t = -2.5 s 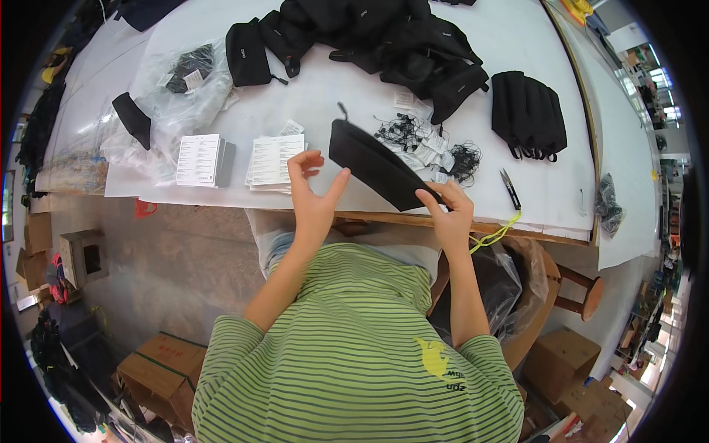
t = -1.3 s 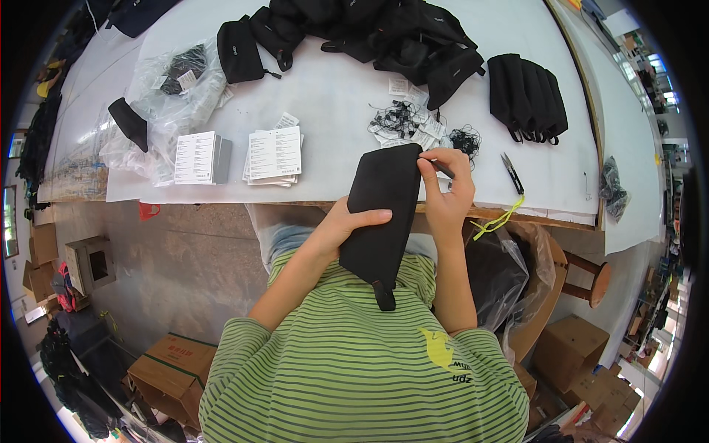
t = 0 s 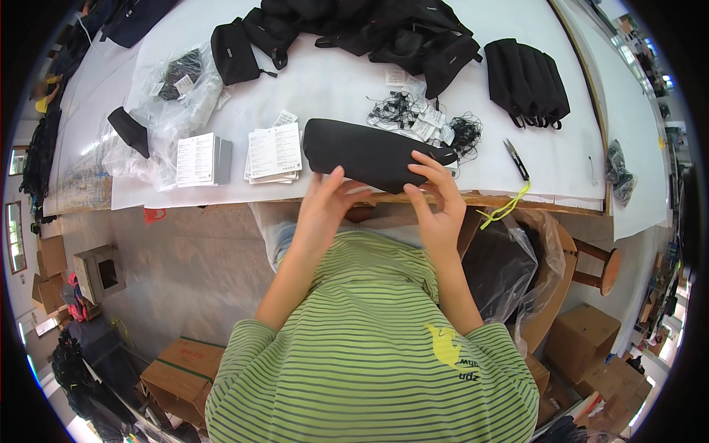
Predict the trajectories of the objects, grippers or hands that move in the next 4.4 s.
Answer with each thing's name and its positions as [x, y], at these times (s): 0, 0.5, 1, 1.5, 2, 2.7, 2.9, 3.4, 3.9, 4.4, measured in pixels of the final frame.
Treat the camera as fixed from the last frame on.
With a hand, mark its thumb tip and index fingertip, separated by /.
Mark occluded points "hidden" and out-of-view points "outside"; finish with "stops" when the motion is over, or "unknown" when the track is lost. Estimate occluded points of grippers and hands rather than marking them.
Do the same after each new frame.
black zippered pouch: [371, 154] [375, 174] [448, 134] [568, 97] [566, 91] stops
black and white folded hang tag: [274, 151] [274, 151] [274, 151] [274, 151] [273, 149] [303, 163] [317, 164] [342, 177] [347, 183] [356, 187]
thin black tag string: hidden hidden hidden hidden hidden [444, 91] [451, 87] [472, 100] [500, 111] [382, 176]
left hand: [341, 168]/[345, 153] [349, 174]/[343, 168] [291, 160]/[289, 148] [270, 171]/[238, 156] [257, 168]/[246, 164] [327, 179]/[293, 146] [330, 175]/[317, 156] [347, 182]/[343, 181] [356, 190]/[350, 181] [367, 194]/[361, 177]
right hand: [406, 186]/[413, 168] [418, 184]/[425, 165] [494, 149]/[495, 143] [575, 113]/[572, 114] [540, 108]/[544, 104] [446, 93]/[451, 100] [470, 89]/[457, 97] [478, 98]/[476, 100] [503, 119]/[490, 120] [384, 183]/[389, 185]

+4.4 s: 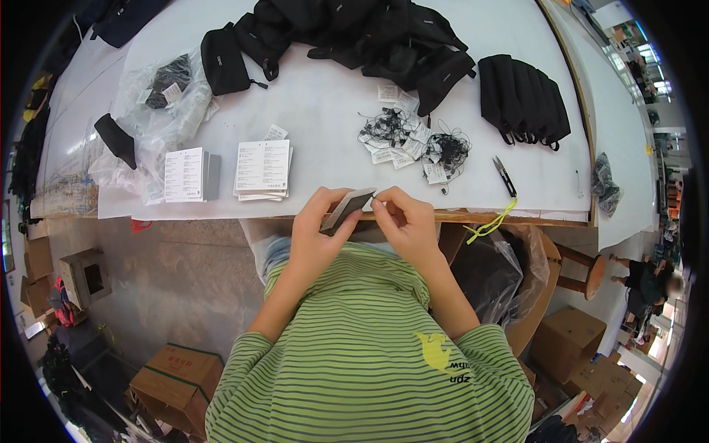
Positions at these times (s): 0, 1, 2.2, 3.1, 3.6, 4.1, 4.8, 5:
black zippered pouch: [256, 45] [256, 45] [309, 86] [352, 148] stops
black and white folded hang tag: [348, 209] [349, 244] [379, 194] [385, 204] [395, 197] [395, 201] [398, 218] [398, 219]
thin black tag string: [373, 197] [364, 225] [392, 190] [377, 203] [388, 211] [388, 228] stops
left hand: [359, 215]/[353, 198] [358, 226]/[360, 222] [334, 119]/[332, 117] [356, 206]/[355, 200] [382, 215]/[380, 211] [381, 230]/[375, 221] [385, 228]/[380, 225] [384, 227]/[378, 227]
right hand: [375, 205]/[380, 206] [369, 230]/[370, 222] [390, 192]/[388, 194] [406, 207]/[406, 201] [400, 209]/[397, 212] [388, 228]/[395, 228] [395, 220]/[400, 228] [396, 218]/[401, 226]

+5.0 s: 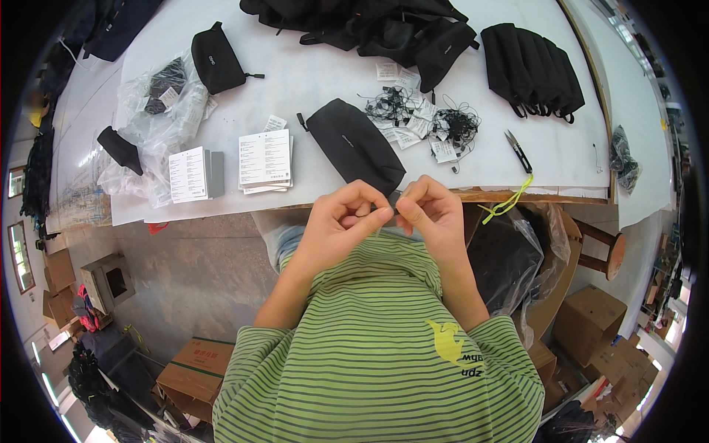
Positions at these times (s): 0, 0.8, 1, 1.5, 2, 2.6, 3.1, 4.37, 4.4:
black zippered pouch: [354, 145] [352, 144] [361, 145] [380, 173] [380, 186] [372, 186] [373, 199] [361, 169] [358, 169]
black and white folded hang tag: [399, 203] hidden hidden hidden [406, 230] [403, 229] [401, 236] [398, 218] [399, 218]
thin black tag string: [394, 212] hidden hidden hidden hidden hidden hidden [413, 193] [412, 193]
left hand: [387, 212]/[381, 212] [383, 216]/[377, 207] [362, 189]/[365, 172] [365, 193]/[362, 177] [359, 210]/[365, 194] [356, 212]/[362, 192] [355, 229]/[360, 216] [371, 196]/[378, 156] [370, 196]/[378, 156]
right hand: [398, 202]/[405, 209] [377, 189]/[380, 168] [398, 173]/[394, 164] [425, 171]/[422, 172] [433, 192]/[429, 185] [422, 198]/[417, 191] [427, 195]/[419, 189] [405, 205]/[435, 174] [398, 216]/[433, 182]

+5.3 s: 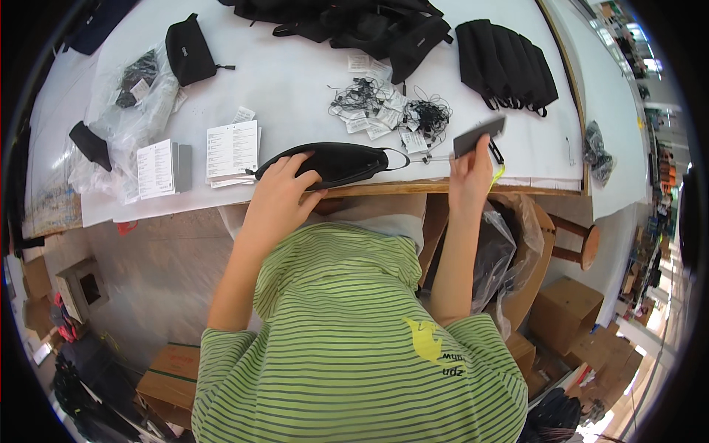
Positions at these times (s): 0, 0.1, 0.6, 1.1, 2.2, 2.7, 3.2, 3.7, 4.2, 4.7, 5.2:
black zippered pouch: [325, 165] [325, 169] [327, 175] [326, 179] [325, 183] [326, 179] [324, 175] [339, 175] [330, 177] stops
black and white folded hang tag: [479, 136] [464, 116] [393, 118] [385, 132] [423, 140] [435, 132] hidden hidden hidden hidden hidden
thin black tag string: [427, 158] [425, 157] [392, 161] hidden hidden hidden hidden hidden hidden hidden hidden
small white label with black string: hidden hidden hidden hidden hidden hidden hidden hidden [358, 100] [333, 176] hidden
left hand: [322, 193]/[314, 182] [321, 197]/[312, 186] [318, 202]/[312, 190] [317, 207]/[312, 195] [315, 209]/[311, 197] [320, 203]/[317, 192] [333, 192]/[329, 161] [349, 163]/[346, 158] [359, 121]/[359, 108] [326, 175]/[324, 167] [326, 189]/[325, 174]
right hand: [484, 139]/[472, 158] [475, 115]/[456, 115] [410, 117]/[397, 139] [405, 127]/[379, 144] [434, 143]/[405, 148] [424, 137]/[420, 158] [350, 183]/[357, 175] [366, 196]/[370, 185] [363, 198]/[365, 188] [361, 199]/[365, 190] [369, 194]/[371, 178]

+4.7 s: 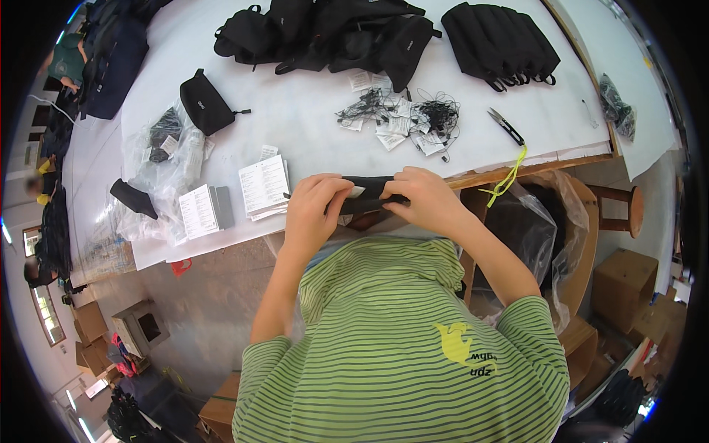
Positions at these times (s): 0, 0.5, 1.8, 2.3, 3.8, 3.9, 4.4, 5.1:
black zippered pouch: [360, 194] [358, 195] [301, 173] [357, 199] [356, 196] [358, 199] [317, 189] [322, 190]
left hand: [349, 192]/[346, 185] [354, 204]/[350, 191] [286, 178]/[305, 161] [365, 212]/[371, 188] [353, 197]/[366, 186] [357, 199]/[369, 186] [317, 186]/[333, 181] [323, 187]/[338, 181]
right hand: [389, 208]/[391, 199] [395, 202]/[394, 186] [389, 194]/[387, 191] [371, 143]/[363, 112] [375, 183]/[379, 175] [378, 179]/[382, 168] [350, 250]/[351, 241] [361, 244]/[361, 239]

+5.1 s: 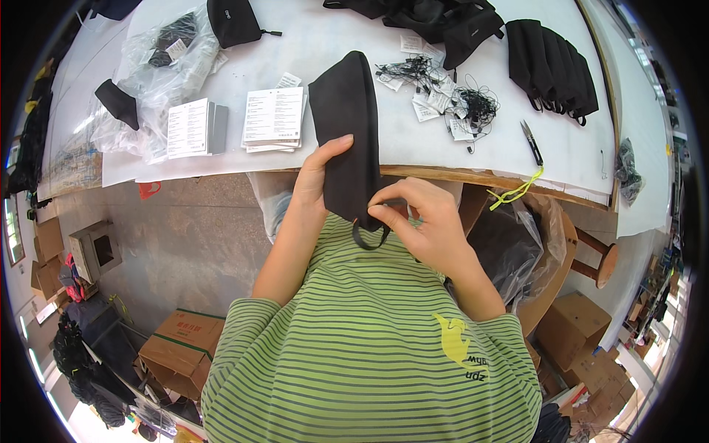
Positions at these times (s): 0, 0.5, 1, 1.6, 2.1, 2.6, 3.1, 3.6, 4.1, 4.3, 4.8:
black zippered pouch: [347, 138] [361, 138] [382, 148] [397, 148] [407, 135] [623, 108] [592, 97] [587, 90] [596, 88] stops
black and white folded hang tag: [274, 115] [274, 115] [274, 115] [274, 115] [274, 115] [274, 115] [274, 115] [274, 115] [274, 115] [271, 115] [311, 121]
left hand: [345, 135]/[362, 135] [348, 136]/[366, 134] [351, 141]/[325, 121] [352, 130]/[339, 115] outside/[524, 415] unknown
right hand: [377, 210]/[379, 204] [380, 192]/[387, 164] [426, 158]/[425, 146] [444, 148]/[444, 143] [458, 146]/[458, 138] [621, 145]/[615, 140] [592, 114]/[592, 117] [585, 106]/[584, 111] [587, 115]/[595, 115] [515, 99]/[516, 94] [381, 69]/[388, 67]

